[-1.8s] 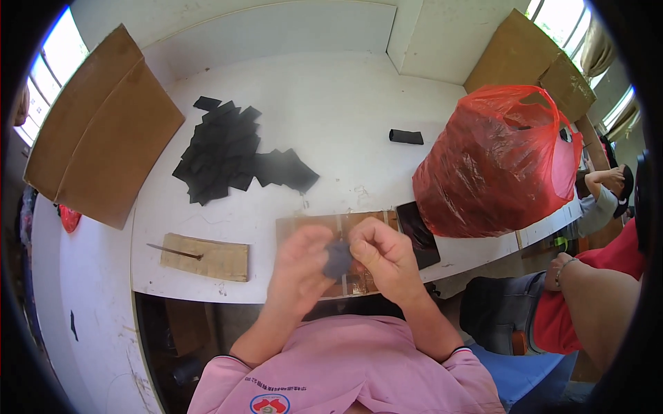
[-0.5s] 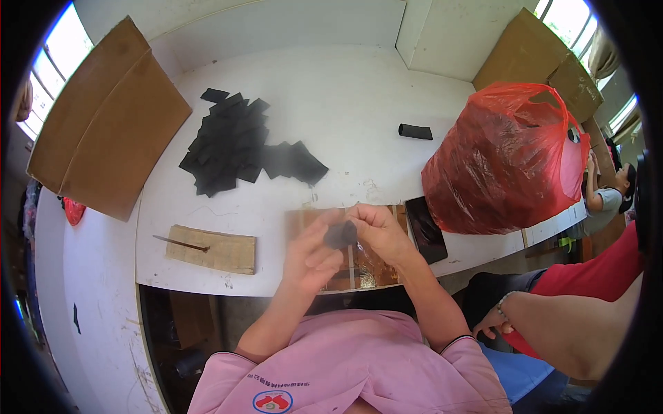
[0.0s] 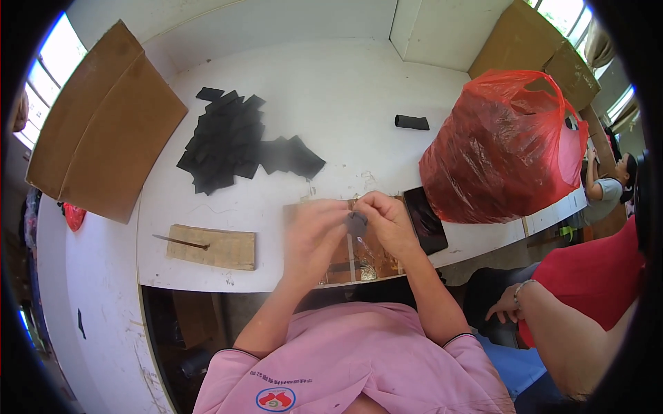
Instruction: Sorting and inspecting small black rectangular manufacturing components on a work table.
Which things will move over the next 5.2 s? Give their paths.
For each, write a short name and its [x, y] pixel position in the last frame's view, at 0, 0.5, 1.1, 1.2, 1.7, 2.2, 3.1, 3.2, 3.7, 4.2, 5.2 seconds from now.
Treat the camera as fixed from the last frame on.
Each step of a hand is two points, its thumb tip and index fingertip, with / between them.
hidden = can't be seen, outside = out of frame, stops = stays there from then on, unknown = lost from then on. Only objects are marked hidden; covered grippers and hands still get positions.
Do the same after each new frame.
black fabric sleeve: [355, 224] [344, 222] [349, 224] [352, 223] [350, 222] [354, 224] [338, 220] [341, 226] [430, 119] [399, 139] hidden
black fabric sleeve: hidden hidden hidden hidden hidden hidden hidden hidden hidden [291, 163] [356, 252]
left hand: [338, 223]/[336, 205] [332, 229]/[333, 222] [355, 230]/[362, 218] [354, 230]/[361, 219] [359, 233]/[360, 222] [348, 222]/[352, 210] [336, 214]/[340, 206] [332, 219]/[338, 211] [309, 171]/[306, 165] [287, 185]/[287, 178] [335, 266]/[331, 251]
right hand: [358, 211]/[354, 215] [343, 236]/[359, 233] [348, 234]/[345, 221] [348, 236]/[344, 225] [346, 235]/[345, 229] [346, 237]/[346, 223] [340, 241]/[356, 240] [342, 241]/[359, 240] [392, 166]/[381, 185] [366, 244]/[359, 257] [360, 255]/[366, 254]

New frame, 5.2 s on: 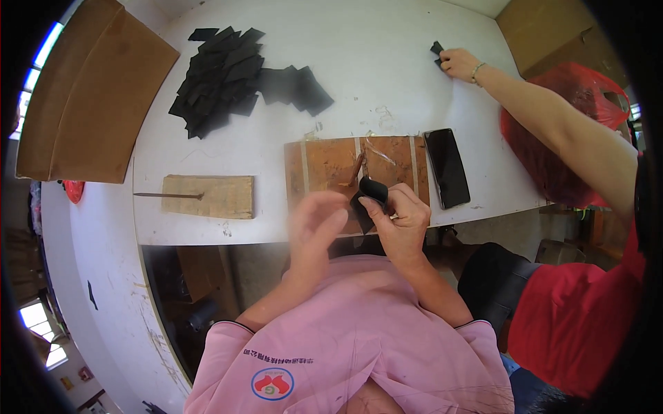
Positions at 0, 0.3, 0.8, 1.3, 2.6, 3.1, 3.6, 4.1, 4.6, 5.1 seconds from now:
black fabric sleeve: [368, 201] [368, 202] [347, 205] [354, 170] [345, 180] [339, 172] [341, 191] [337, 188] [332, 228] [340, 154]
left hand: [343, 217]/[339, 199] [354, 203]/[353, 202] [338, 201]/[338, 198] [337, 196]/[333, 187] [353, 212]/[338, 173] [319, 187]/[311, 176] [337, 208]/[334, 184] [323, 196]/[319, 183] [319, 229]/[323, 211] [316, 142]/[348, 110]
right hand: [373, 203]/[379, 204] [384, 208]/[384, 198] [356, 230]/[369, 208] [354, 206]/[359, 204] [367, 179]/[359, 189] [344, 202]/[345, 204] [355, 191]/[356, 195] [345, 205]/[360, 204] [343, 215]/[346, 220] [377, 148]/[377, 160]

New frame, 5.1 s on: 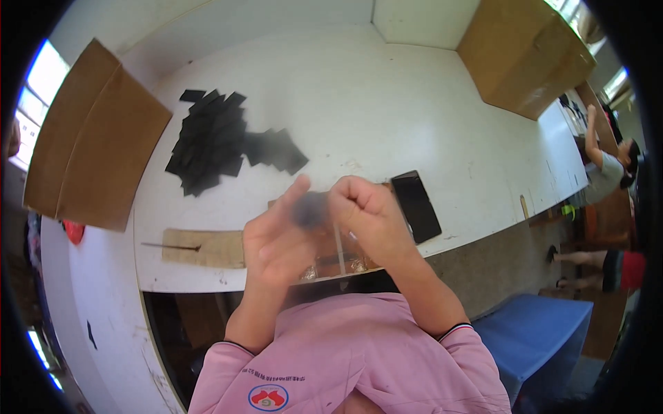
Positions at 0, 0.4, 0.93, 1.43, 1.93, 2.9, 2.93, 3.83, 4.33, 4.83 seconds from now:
black fabric sleeve: [310, 210] [328, 219] [325, 221] [342, 226] [328, 224] [418, 110] stops
black fabric sleeve: hidden hidden hidden hidden hidden [268, 152] [268, 153] [335, 253] [338, 256] [333, 259]
left hand: [282, 205]/[305, 177] [297, 217]/[309, 202] [310, 225]/[314, 210] [340, 228]/[337, 218] [308, 221]/[316, 212] [281, 166]/[274, 167] [279, 168]/[273, 168] [312, 266]/[310, 260] [318, 253]/[320, 254] [315, 259]/[316, 257]
right hand: [329, 205]/[332, 215] [324, 217]/[326, 224] [321, 227]/[334, 219] [324, 234]/[332, 231] [325, 233]/[330, 223] [366, 224]/[358, 239] [363, 227]/[355, 243] [336, 255]/[341, 253] [356, 256]/[351, 248] [352, 260]/[348, 248]

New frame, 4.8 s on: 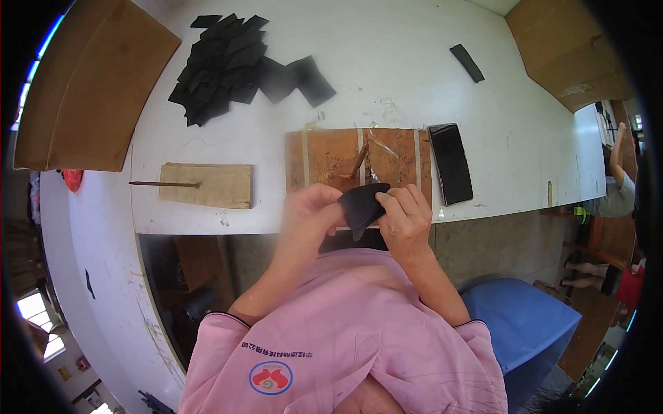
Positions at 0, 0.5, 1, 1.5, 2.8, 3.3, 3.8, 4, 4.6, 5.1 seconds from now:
black fabric sleeve: [363, 207] [361, 171] [354, 168] [338, 193] [359, 226] [364, 152] [365, 135] [371, 136] [368, 148] [368, 160]
left hand: [343, 205]/[344, 202] [337, 195]/[334, 188] [328, 197]/[328, 184] [319, 197]/[310, 177] [342, 221]/[353, 180] [337, 146]/[352, 114] [337, 128]/[349, 107] [346, 124]/[358, 106] [349, 137]/[339, 117] [342, 152]/[351, 130]
right hand: [382, 211]/[381, 197] [356, 206]/[359, 196] [349, 198]/[349, 198] [340, 195]/[341, 203] [367, 216]/[367, 220] [380, 133]/[377, 154] [383, 125]/[375, 145] [389, 128]/[380, 144] [383, 131]/[380, 153] [378, 144]/[377, 164]

